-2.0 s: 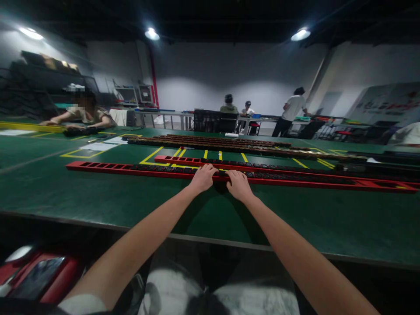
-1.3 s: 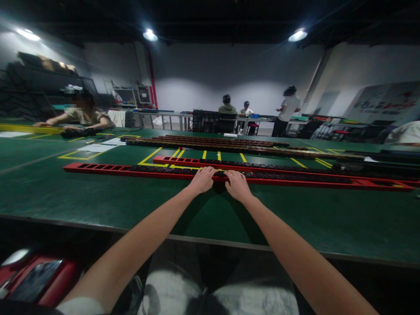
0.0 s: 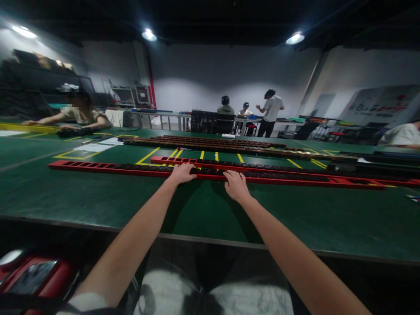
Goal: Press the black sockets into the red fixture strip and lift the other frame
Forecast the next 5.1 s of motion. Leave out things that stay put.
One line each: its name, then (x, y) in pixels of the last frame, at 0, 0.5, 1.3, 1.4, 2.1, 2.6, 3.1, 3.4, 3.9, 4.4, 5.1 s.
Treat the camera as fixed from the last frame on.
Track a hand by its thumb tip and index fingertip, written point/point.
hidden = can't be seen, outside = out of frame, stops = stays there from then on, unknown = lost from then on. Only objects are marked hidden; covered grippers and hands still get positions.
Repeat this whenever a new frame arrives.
left hand: (196, 175)/(195, 169) (222, 178)/(214, 172) (218, 184)/(210, 176) (217, 180)/(212, 175) (212, 174)/(214, 174) stops
right hand: (228, 182)/(222, 173) (227, 180)/(227, 169) (230, 185)/(234, 179) (230, 185)/(233, 178) (224, 182)/(220, 175) (224, 182)/(219, 174) (224, 183)/(220, 177) stops

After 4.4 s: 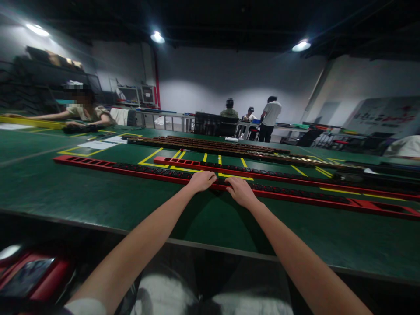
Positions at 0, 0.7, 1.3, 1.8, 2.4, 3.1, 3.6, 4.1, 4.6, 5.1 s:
left hand: (216, 177)/(215, 180) (216, 177)/(215, 179) (217, 178)/(215, 179) (217, 178)/(215, 179) (218, 178)/(216, 179) (219, 184)/(216, 178) (220, 190)/(214, 180) (215, 188)/(209, 178) (215, 187)/(211, 175) (219, 187)/(217, 176)
right hand: (227, 187)/(224, 182) (227, 187)/(224, 182) (227, 187)/(225, 182) (227, 187)/(224, 182) (227, 187)/(224, 182) (227, 187)/(224, 182) (228, 188)/(225, 181) (242, 186)/(238, 175) (249, 188)/(243, 179) (246, 186)/(245, 184)

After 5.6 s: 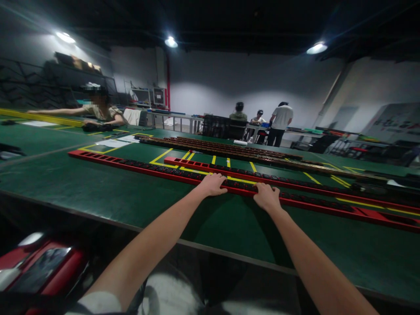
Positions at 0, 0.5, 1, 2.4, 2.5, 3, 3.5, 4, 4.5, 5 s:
long red fixture strip with black sockets: (233, 188) (233, 189) (223, 186) stops
left hand: (228, 190)/(227, 179) (226, 190)/(224, 180) (221, 181)/(221, 180) stops
right hand: (258, 194)/(253, 188) (250, 194)/(251, 185) (246, 193)/(248, 183) stops

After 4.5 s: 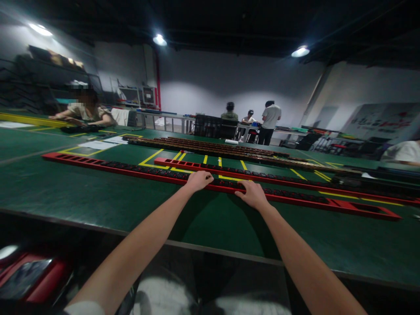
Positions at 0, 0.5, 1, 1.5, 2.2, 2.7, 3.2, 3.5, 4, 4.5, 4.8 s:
left hand: (213, 177)/(211, 180) (213, 177)/(211, 180) (217, 181)/(221, 184) (214, 179)/(222, 176) (215, 182)/(221, 184) stops

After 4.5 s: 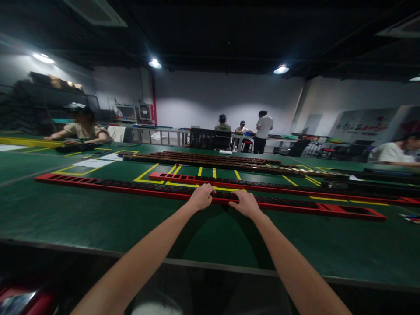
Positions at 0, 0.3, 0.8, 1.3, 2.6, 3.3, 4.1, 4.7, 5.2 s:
left hand: (209, 194)/(214, 195) (209, 195)/(214, 196) (212, 198)/(219, 193) (212, 198)/(219, 192) (213, 198)/(218, 194) (214, 199)/(221, 195) (216, 201)/(221, 196) stops

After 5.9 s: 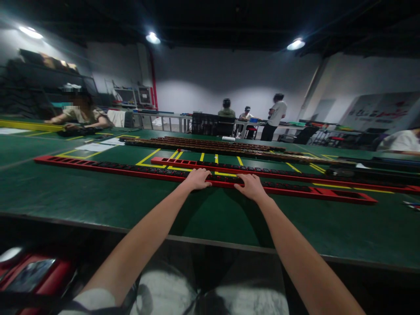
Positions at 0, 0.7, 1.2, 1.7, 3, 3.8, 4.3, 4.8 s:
long red fixture strip with black sockets: (205, 180) (198, 180) stops
left hand: (212, 184)/(210, 176) (213, 179)/(210, 175) (205, 176)/(208, 177) (210, 178)/(211, 177) (209, 174)/(210, 176) (215, 179)/(219, 180) stops
right hand: (235, 184)/(236, 176) (231, 186)/(234, 174) (226, 186)/(231, 176) stops

